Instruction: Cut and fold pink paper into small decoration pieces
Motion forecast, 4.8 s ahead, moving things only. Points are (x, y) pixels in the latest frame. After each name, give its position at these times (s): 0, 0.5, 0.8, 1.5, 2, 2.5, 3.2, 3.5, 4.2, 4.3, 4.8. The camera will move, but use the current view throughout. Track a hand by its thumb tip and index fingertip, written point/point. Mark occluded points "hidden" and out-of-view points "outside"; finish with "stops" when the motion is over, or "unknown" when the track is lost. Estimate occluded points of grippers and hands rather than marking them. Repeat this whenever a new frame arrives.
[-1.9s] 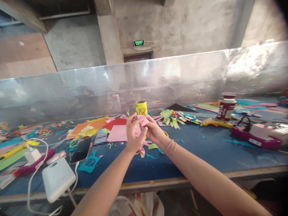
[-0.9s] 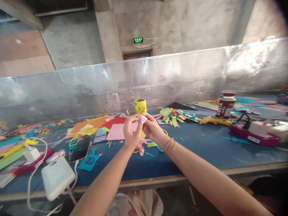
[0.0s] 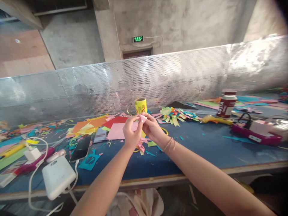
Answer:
left hand: (142, 121)/(141, 118) (138, 120)/(140, 116) (139, 121)/(140, 116) (138, 121)/(139, 118) (139, 121)/(140, 118) (139, 120)/(139, 116) (139, 121)/(140, 116) (138, 120)/(139, 116) stops
right hand: (142, 118)/(143, 114) (141, 118)/(142, 115) (141, 118)/(142, 115) (141, 118)/(142, 115) (141, 119)/(142, 116) (141, 118)/(142, 116) (141, 119)/(142, 116) (140, 120)/(142, 116) (139, 123)/(141, 118) stops

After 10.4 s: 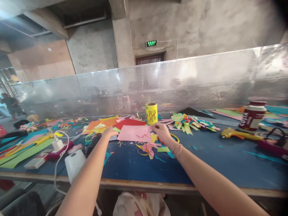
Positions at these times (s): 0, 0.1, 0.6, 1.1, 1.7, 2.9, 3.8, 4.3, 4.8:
small folded pink paper: (149, 129) (149, 129) (149, 129) (150, 126) (146, 128) (148, 130) (143, 129) (140, 127) (136, 122)
scissors with red and yellow handles: (170, 139) (170, 139) (170, 139) (170, 139) (170, 139) (170, 139) (170, 139) (166, 137) (155, 135)
left hand: (118, 135)/(113, 128) (118, 135)/(113, 128) (116, 138)/(113, 132) (135, 119)/(135, 119) (149, 128)/(149, 130) (150, 129)/(150, 130) (144, 128)/(143, 128) (141, 126)/(137, 125) (139, 123)/(136, 123)
right hand: (151, 126)/(152, 129) (151, 127)/(152, 129) (151, 127)/(151, 129) (152, 124)/(153, 126) (148, 128)/(150, 129) (150, 129)/(150, 130) (156, 130)/(156, 129) (159, 135)/(164, 130) (148, 130)/(150, 127)

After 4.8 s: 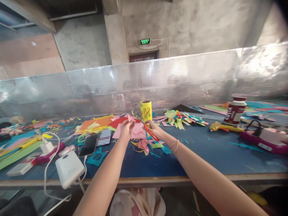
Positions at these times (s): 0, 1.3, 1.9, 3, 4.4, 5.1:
small folded pink paper: (131, 119) (131, 119) (132, 121) (132, 120) (132, 119) (140, 124)
scissors with red and yellow handles: (150, 130) (150, 130) (155, 123) (155, 122) (153, 123) (162, 134)
left hand: (134, 121)/(131, 121) (133, 121)/(131, 120) (134, 122)/(132, 120) (135, 120)/(134, 119) (135, 121)/(132, 117) (142, 126)/(139, 122)
right hand: (143, 127)/(144, 124) (142, 125)/(142, 126) (151, 123)/(156, 119) (150, 119)/(150, 113) (151, 124)/(151, 116) (144, 124)/(144, 125)

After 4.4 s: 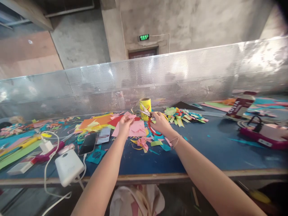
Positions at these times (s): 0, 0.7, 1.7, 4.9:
small folded pink paper: (131, 117) (139, 122) (141, 123) hidden
scissors with red and yellow handles: (152, 120) (161, 131) stops
left hand: (134, 119)/(131, 114) (141, 124)/(138, 120) (142, 122)/(140, 123) (146, 120)/(143, 112)
right hand: (150, 121)/(150, 113) (143, 122)/(143, 123) (142, 123)/(144, 124) (146, 120)/(145, 118)

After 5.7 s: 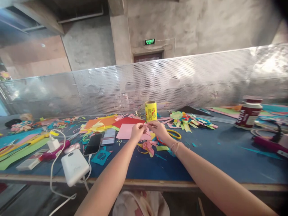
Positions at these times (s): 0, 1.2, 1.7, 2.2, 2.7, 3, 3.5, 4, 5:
right hand: (148, 126)/(146, 125) (148, 126)/(145, 124) (147, 126)/(146, 125) (148, 126)/(145, 126) (149, 127)/(144, 127) (149, 128)/(143, 128) (151, 125)/(149, 123) (148, 125)/(150, 130) (147, 128)/(146, 125)

